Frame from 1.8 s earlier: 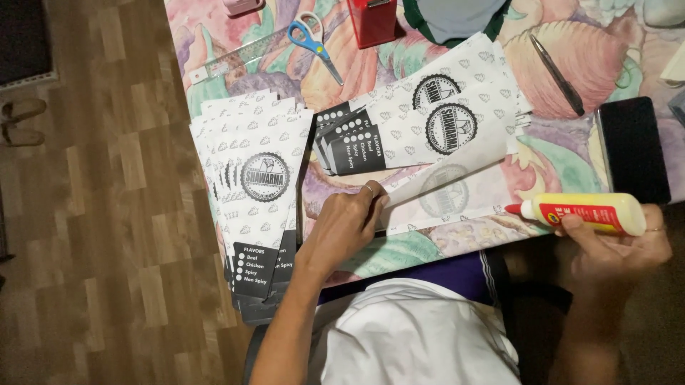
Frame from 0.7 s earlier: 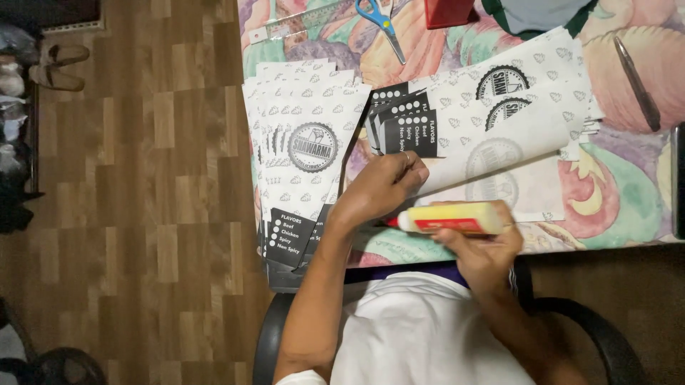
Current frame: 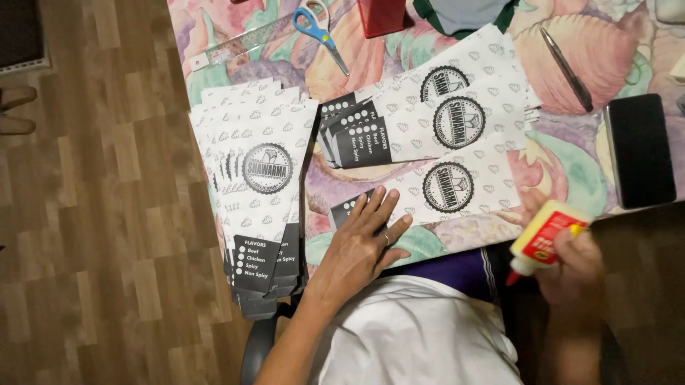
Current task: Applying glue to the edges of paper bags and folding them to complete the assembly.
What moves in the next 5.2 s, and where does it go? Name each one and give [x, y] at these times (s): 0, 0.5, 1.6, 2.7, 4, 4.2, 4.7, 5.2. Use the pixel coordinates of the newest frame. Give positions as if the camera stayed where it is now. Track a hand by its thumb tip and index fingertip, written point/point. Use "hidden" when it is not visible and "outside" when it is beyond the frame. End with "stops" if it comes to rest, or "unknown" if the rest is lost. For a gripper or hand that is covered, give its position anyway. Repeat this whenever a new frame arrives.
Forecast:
white glue bottle with red nozzle: [547, 237] [566, 177] [584, 176] [584, 176] [584, 176] [584, 176] [567, 165] [614, 191]
white shawarma paper bag: [428, 192] [427, 196] [430, 195] [426, 201] [248, 181] stops
white shawarma paper bag: [432, 128] [432, 128] [432, 128] [432, 128] [442, 122] [444, 117] [442, 187] [442, 187]
left hand: [408, 252]/[413, 214] [409, 236]/[410, 224] [431, 230]/[436, 219] [443, 279]/[411, 210] [244, 217]/[233, 203] [273, 195]/[265, 181] [420, 220]/[416, 207] [431, 214]/[421, 201]
right hand: [562, 231]/[553, 192] [554, 177]/[583, 155] [488, 225]/[482, 220] [418, 249]/[419, 194] [454, 164]/[451, 151] [458, 144]/[454, 135] [543, 180]/[548, 165] [588, 199]/[630, 206]

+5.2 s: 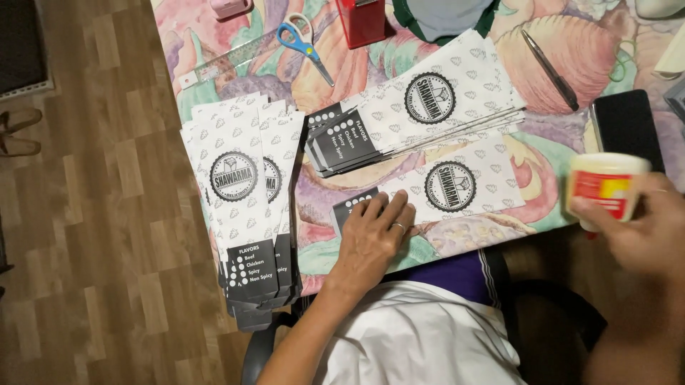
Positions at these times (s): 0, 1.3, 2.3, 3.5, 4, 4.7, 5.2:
white glue bottle with red nozzle: [604, 190] [586, 211] [398, 221] [566, 184] stops
left hand: [419, 221]/[409, 208] [401, 190]/[391, 189] [400, 175]/[392, 176] [375, 234]/[378, 226] [374, 233]/[377, 225] [377, 239]/[398, 225] [404, 231]/[398, 224]
right hand: [578, 199]/[621, 205] [574, 209]/[607, 208] [383, 236]/[399, 216] [492, 213]/[481, 212] [493, 212]/[482, 211] [461, 198]/[472, 195] [498, 204]/[484, 167]

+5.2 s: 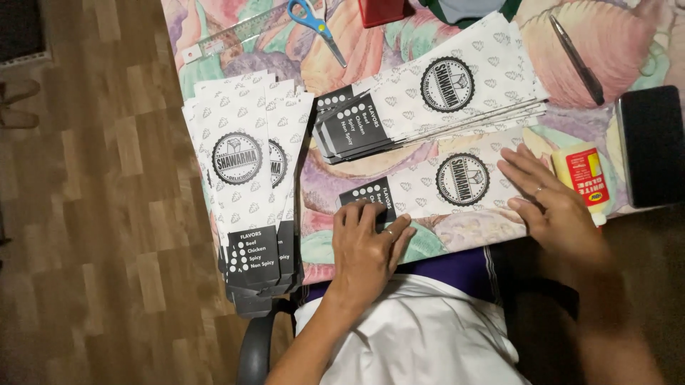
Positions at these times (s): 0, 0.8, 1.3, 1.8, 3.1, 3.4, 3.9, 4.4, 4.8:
white glue bottle with red nozzle: [583, 182] [583, 182] [583, 182] [583, 182] [583, 182] [583, 182] [583, 182] [580, 175] [584, 196]
white shawarma paper bag: [439, 185] [435, 194] [437, 195] [438, 199] [255, 187] stops
white shawarma paper bag: [426, 94] [426, 94] [426, 94] [426, 94] [458, 86] [429, 97] [442, 134] [442, 190] [440, 186]
left hand: [412, 225]/[405, 218] [433, 216]/[409, 171] [344, 236]/[332, 195] [453, 262]/[424, 196] [347, 194]/[347, 188] [343, 197]/[347, 190] [376, 207]/[363, 196] [415, 223]/[407, 209] [393, 222]/[405, 208]
right hand: [510, 201]/[499, 162] [434, 221]/[442, 170] [458, 207]/[497, 149] [535, 201]/[516, 151] [509, 116]/[490, 105] [458, 118]/[450, 115] [481, 128]/[470, 129] [567, 178]/[587, 161] [574, 192]/[598, 191]

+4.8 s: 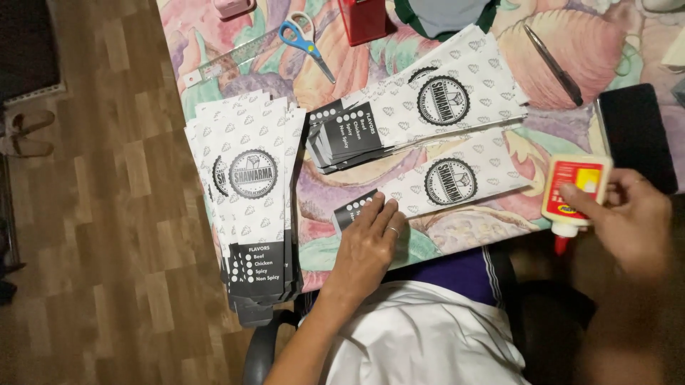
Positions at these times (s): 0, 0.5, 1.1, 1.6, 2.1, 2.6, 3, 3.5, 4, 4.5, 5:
white glue bottle with red nozzle: [575, 194] [623, 204] [608, 203] [512, 213] [414, 226] [545, 186] [555, 182] stops
left hand: [389, 227]/[399, 212] [399, 213]/[394, 219] [394, 196]/[386, 208] [391, 191]/[382, 200] [387, 191]/[384, 198] [406, 217]/[394, 207] [380, 238]/[374, 229] [377, 236]/[375, 230] [373, 234]/[375, 229] [376, 259]/[407, 225] [388, 229]/[390, 225]
right hand: [565, 190]/[589, 188] [636, 205]/[662, 205] [599, 199]/[639, 196] [507, 217]/[535, 207] [412, 239]/[431, 219] [561, 181]/[579, 183] [566, 171]/[569, 156] [499, 215]/[487, 209] [495, 213]/[489, 208] [494, 208]/[474, 211] [452, 224]/[443, 215]

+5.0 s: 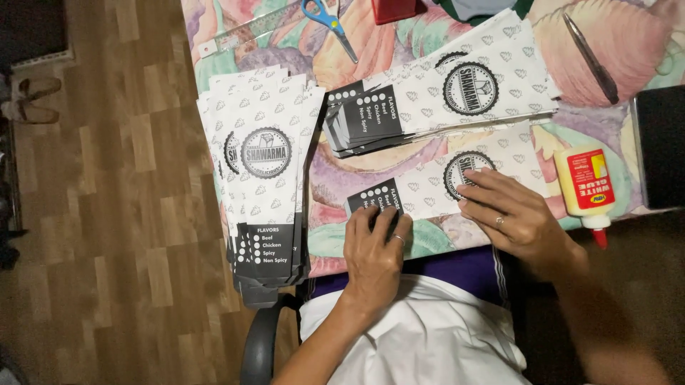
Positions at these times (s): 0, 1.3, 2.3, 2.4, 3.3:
left hand: [401, 219]/[404, 216] [444, 184]/[425, 157] [402, 220]/[392, 185] [402, 221]/[391, 185] [411, 230]/[417, 197]
right hand: [468, 219]/[460, 208] [468, 209]/[460, 147] [401, 258]/[403, 187] [410, 246]/[421, 174] [483, 252]/[540, 209]

